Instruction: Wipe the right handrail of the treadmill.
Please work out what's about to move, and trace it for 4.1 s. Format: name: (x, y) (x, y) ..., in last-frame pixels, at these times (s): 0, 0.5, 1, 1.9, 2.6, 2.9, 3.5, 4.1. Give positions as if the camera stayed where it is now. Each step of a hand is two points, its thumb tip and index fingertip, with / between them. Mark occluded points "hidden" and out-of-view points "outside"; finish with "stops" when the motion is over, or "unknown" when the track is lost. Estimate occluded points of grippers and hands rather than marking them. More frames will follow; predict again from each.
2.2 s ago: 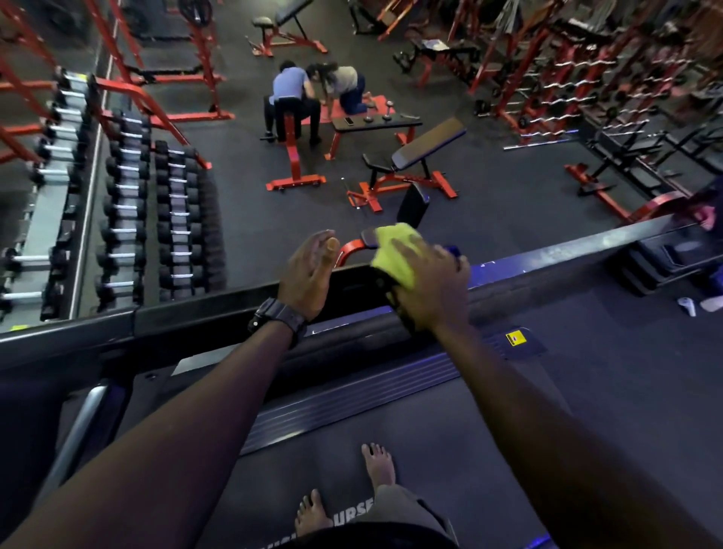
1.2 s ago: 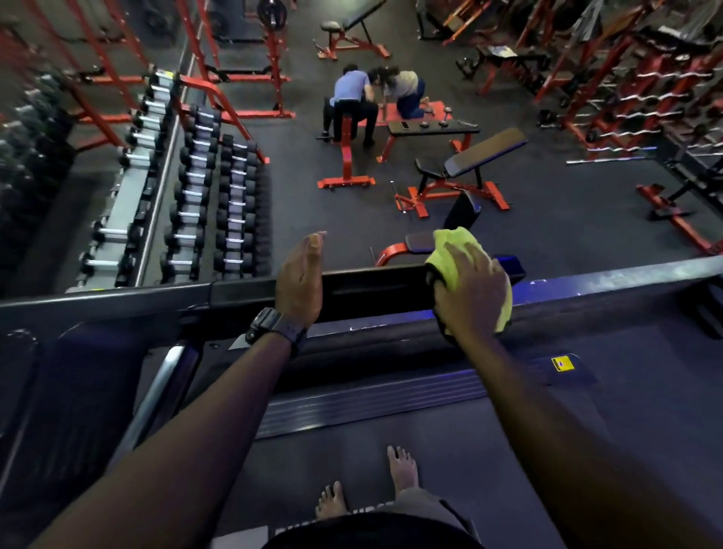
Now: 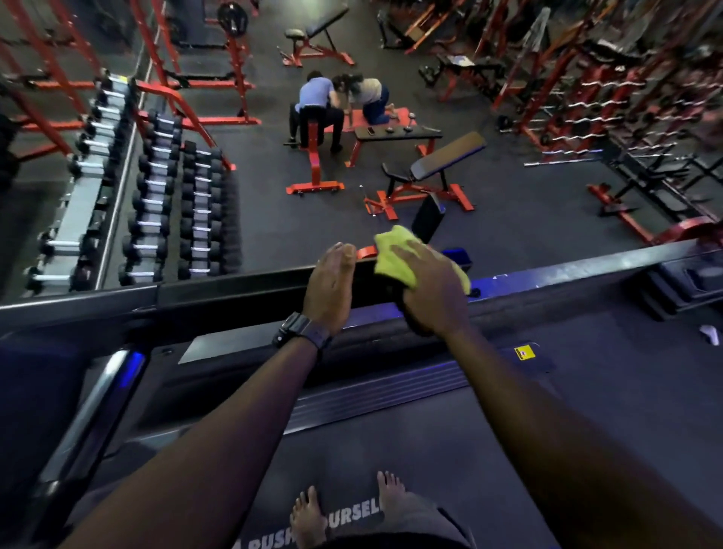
yellow-green and black towel: (407, 263) (456, 260) (445, 307) (436, 315) (431, 314) (381, 330) (431, 304) (415, 301)
left hand: (344, 250)/(354, 252) (416, 262)/(392, 261) (412, 299)/(419, 261) (422, 296)/(422, 265) (396, 303)/(412, 259) (397, 305)/(410, 259) (394, 297)/(412, 259) (394, 295)/(408, 260)
right hand: (411, 283)/(404, 248) (462, 280)/(456, 240) (455, 291)/(448, 289) (448, 292)/(425, 286) (444, 305)/(435, 301) (406, 308)/(392, 303) (459, 292)/(459, 278) (384, 312)/(417, 289)

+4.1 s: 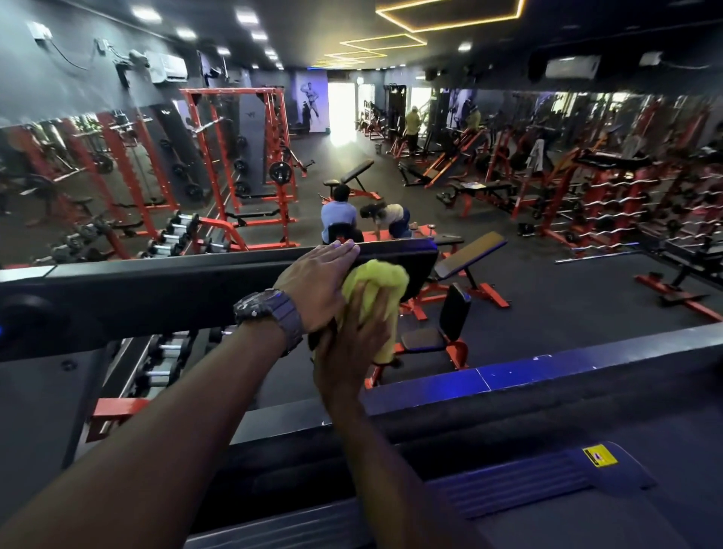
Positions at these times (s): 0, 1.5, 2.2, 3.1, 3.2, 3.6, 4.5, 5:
yellow-green and black towel: (371, 297) (309, 311) (308, 279) (307, 315) (301, 281) (271, 287) (232, 278) (243, 339)
left hand: (337, 282)/(354, 242) (267, 285)/(281, 250) (269, 292)/(284, 248) (200, 310)/(212, 258) (207, 309)/(214, 259) (201, 313)/(213, 258) (147, 318)/(153, 263) (148, 327)/(152, 262)
right hand: (333, 314)/(369, 279) (287, 310)/(317, 284) (289, 319)/(308, 264) (323, 334)/(289, 287) (304, 320)/(295, 255) (282, 323)/(262, 260) (234, 304)/(196, 272) (241, 350)/(200, 331)

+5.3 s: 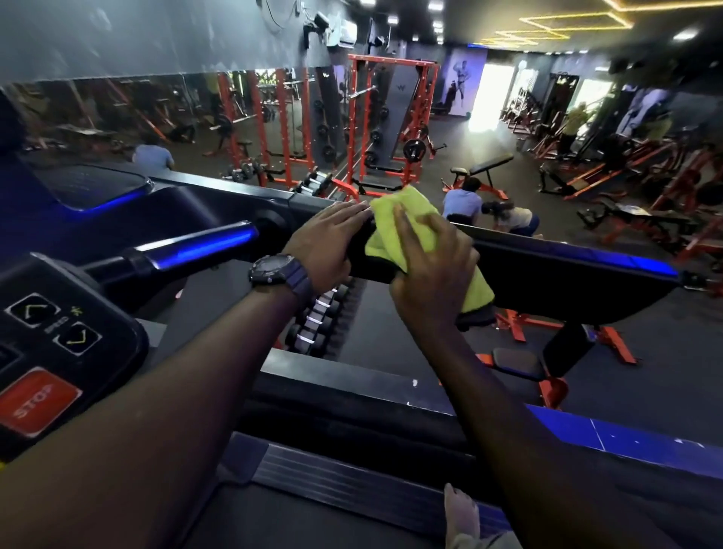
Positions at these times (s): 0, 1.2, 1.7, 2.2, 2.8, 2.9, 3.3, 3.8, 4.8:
yellow-green and black towel: (420, 245) (369, 253) (365, 239) (415, 273) (469, 264) (463, 253) (505, 265) (545, 288) (543, 330)
left hand: (338, 254)/(361, 205) (285, 234)/(286, 184) (291, 238)/(292, 186) (328, 256)/(340, 208) (382, 262)/(384, 211) (400, 272)/(406, 219) (406, 263)/(404, 217) (485, 287)/(487, 232) (490, 291)/(508, 232)
right hand: (409, 269)/(396, 217) (348, 259)/(331, 222) (333, 247)/(309, 221) (396, 285)/(371, 266) (457, 281)/(440, 229) (449, 277)/(437, 220) (490, 291)/(493, 239) (531, 319)/(528, 271) (564, 327)/(550, 309)

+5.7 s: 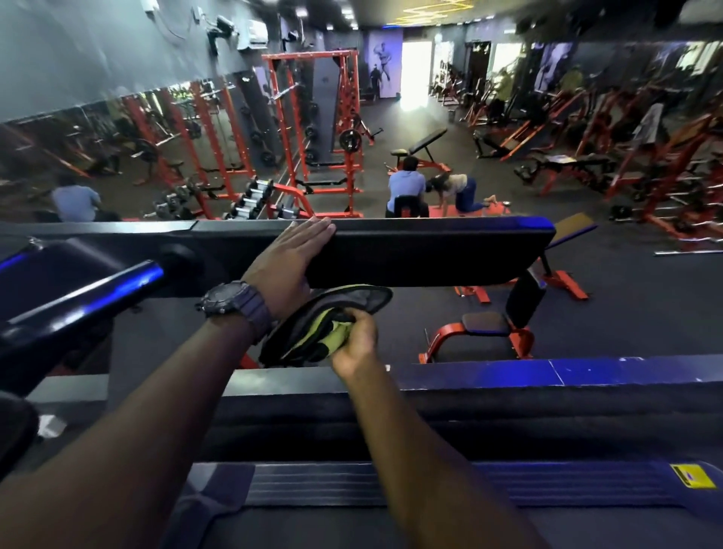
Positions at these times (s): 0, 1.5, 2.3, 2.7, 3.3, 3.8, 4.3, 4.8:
yellow-green and black towel: (323, 324) (323, 316) (453, 310) (551, 239) (470, 225) (472, 220) (440, 221) (465, 231)
left hand: (314, 274)/(332, 226) (257, 268)/(263, 216) (369, 275)/(379, 221) (374, 274)/(381, 218) (428, 245)/(384, 223) (454, 247)/(406, 227) (463, 229)/(408, 228) (497, 217)/(443, 225)
right hand: (343, 313)/(330, 303) (347, 307)/(328, 297) (494, 300)/(477, 285) (554, 222)/(552, 197) (444, 198)/(449, 203) (442, 205)/(457, 213) (435, 214)/(410, 213) (458, 222)/(431, 213)

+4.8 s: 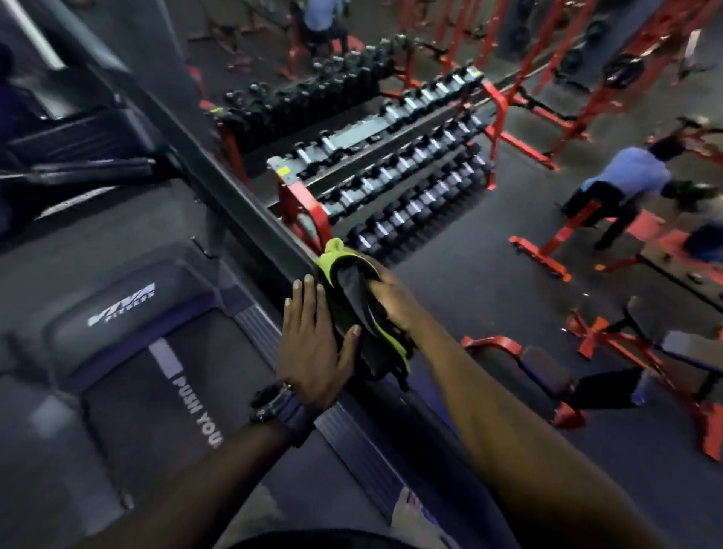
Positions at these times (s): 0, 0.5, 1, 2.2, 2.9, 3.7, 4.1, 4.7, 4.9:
yellow-green and black towel: (361, 303) (367, 309) (321, 259) (392, 335) (289, 239) (310, 252) (279, 217) (273, 214) (239, 172)
left hand: (355, 321)/(319, 287) (373, 328)/(330, 303) (378, 327)/(337, 300) (358, 276)/(315, 279) (323, 225)/(281, 224) (297, 198)/(269, 205) (290, 194)/(251, 185) (294, 196)/(255, 178) (299, 202)/(276, 185)
right hand: (364, 291)/(348, 266) (375, 306)/(360, 283) (323, 255)/(312, 239) (384, 330)/(381, 299) (291, 241)/(273, 206) (311, 258)/(290, 222) (287, 235)/(265, 203) (279, 225)/(257, 187) (250, 191)/(235, 151)

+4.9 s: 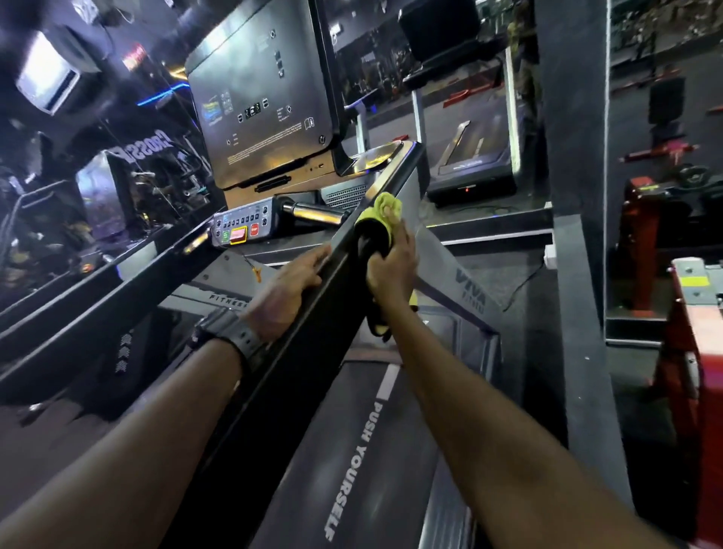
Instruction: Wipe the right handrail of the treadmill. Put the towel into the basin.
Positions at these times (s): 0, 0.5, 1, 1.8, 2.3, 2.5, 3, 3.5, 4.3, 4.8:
yellow-green and black towel: (377, 240) (373, 250) (364, 270) (334, 327) (304, 365) (189, 538) outside outside hidden hidden
left hand: (322, 290)/(345, 263) (303, 304)/(333, 272) (297, 315)/(302, 295) (260, 356)/(277, 336) (205, 430)/(220, 406) (167, 470)/(189, 443) (117, 528)/(134, 504) outside unknown
right hand: (378, 264)/(390, 218) (375, 268)/(394, 224) (362, 312)/(369, 263) (343, 355)/(352, 300) (309, 394)/(326, 332) outside/(207, 499) outside/(156, 525) outside unknown

